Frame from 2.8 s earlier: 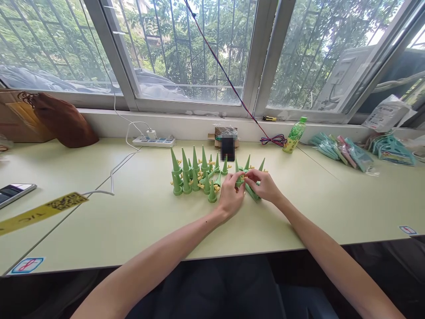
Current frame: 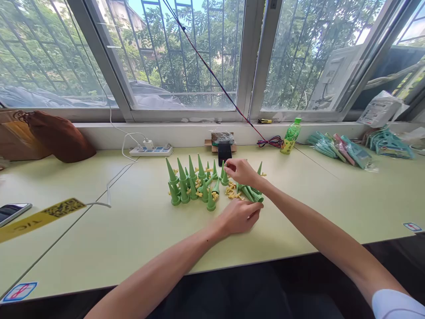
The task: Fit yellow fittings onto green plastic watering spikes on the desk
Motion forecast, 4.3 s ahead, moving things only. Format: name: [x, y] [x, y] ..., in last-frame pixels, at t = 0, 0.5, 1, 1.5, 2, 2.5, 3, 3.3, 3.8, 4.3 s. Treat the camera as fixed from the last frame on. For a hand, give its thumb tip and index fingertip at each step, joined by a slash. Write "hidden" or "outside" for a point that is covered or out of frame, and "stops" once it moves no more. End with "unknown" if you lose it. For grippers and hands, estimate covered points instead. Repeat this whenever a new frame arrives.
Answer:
left hand: [257, 211]/[263, 212] [256, 211]/[262, 212] [256, 212]/[263, 212] [254, 212]/[259, 215] [253, 213]/[257, 217] [253, 213]/[258, 217] [254, 213]/[255, 219] [254, 213]/[254, 219] stops
right hand: [225, 168]/[228, 173] [222, 174]/[223, 177] [226, 158]/[228, 161] [228, 160]/[225, 148] [226, 166]/[229, 151] [227, 159]/[225, 148] [236, 175]/[233, 177] [239, 177]/[237, 181] [239, 179]/[236, 178] [234, 186]/[234, 185]

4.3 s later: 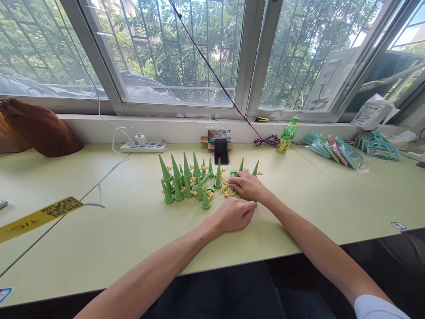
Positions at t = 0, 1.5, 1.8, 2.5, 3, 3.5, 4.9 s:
green plastic watering spike: hidden [237, 180] [243, 175] [238, 179] [246, 184] [258, 199] [259, 202]
left hand: [248, 210]/[246, 217] [249, 204]/[251, 210] [243, 192]/[247, 188] [245, 188]/[243, 186] [252, 197]/[249, 191] [261, 210]/[257, 204] [256, 203]/[260, 200]
right hand: [230, 184]/[230, 184] [234, 180]/[231, 179] [239, 169]/[237, 169] [243, 167]/[240, 174] [238, 168]/[239, 176] [228, 189]/[227, 184] [230, 184]/[229, 189]

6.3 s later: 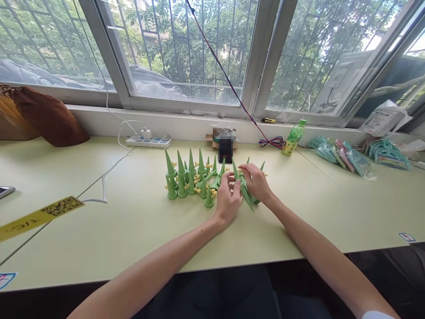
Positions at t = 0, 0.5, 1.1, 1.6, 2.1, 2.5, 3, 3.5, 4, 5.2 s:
left hand: [240, 179]/[237, 175] [237, 178]/[235, 173] [237, 176]/[237, 171] [240, 177]/[237, 172] [242, 179]/[240, 177] [244, 181]/[240, 177] [245, 184]/[244, 180] [247, 182]/[243, 182] [243, 178]/[239, 185] [245, 183]/[241, 188]

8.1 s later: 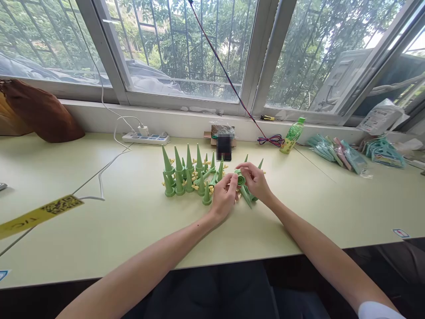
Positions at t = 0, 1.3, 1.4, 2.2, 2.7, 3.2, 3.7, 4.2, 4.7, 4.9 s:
left hand: [238, 175]/[240, 184] [240, 184]/[247, 177] [241, 184]/[246, 177] [241, 176]/[240, 193] [245, 182]/[239, 183] [242, 178]/[239, 183] [237, 174]/[241, 194] [243, 178]/[235, 191] [245, 185]/[242, 183] [243, 185]/[242, 182]

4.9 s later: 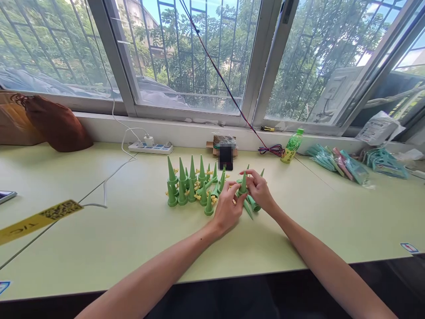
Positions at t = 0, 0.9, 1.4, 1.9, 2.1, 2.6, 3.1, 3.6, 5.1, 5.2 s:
left hand: [246, 194]/[245, 191] [241, 188]/[241, 182] [240, 187]/[240, 181] [239, 181]/[240, 196] [240, 182]/[241, 194] [238, 181]/[240, 196] [241, 185]/[237, 196] [245, 189]/[240, 197] [238, 182]/[239, 195] [241, 183]/[239, 196]
right hand: [245, 177]/[241, 176] [245, 176]/[251, 189] [245, 175]/[250, 188] [243, 179]/[247, 190] [243, 180]/[247, 190] [242, 179]/[248, 190] [243, 178]/[249, 190] stops

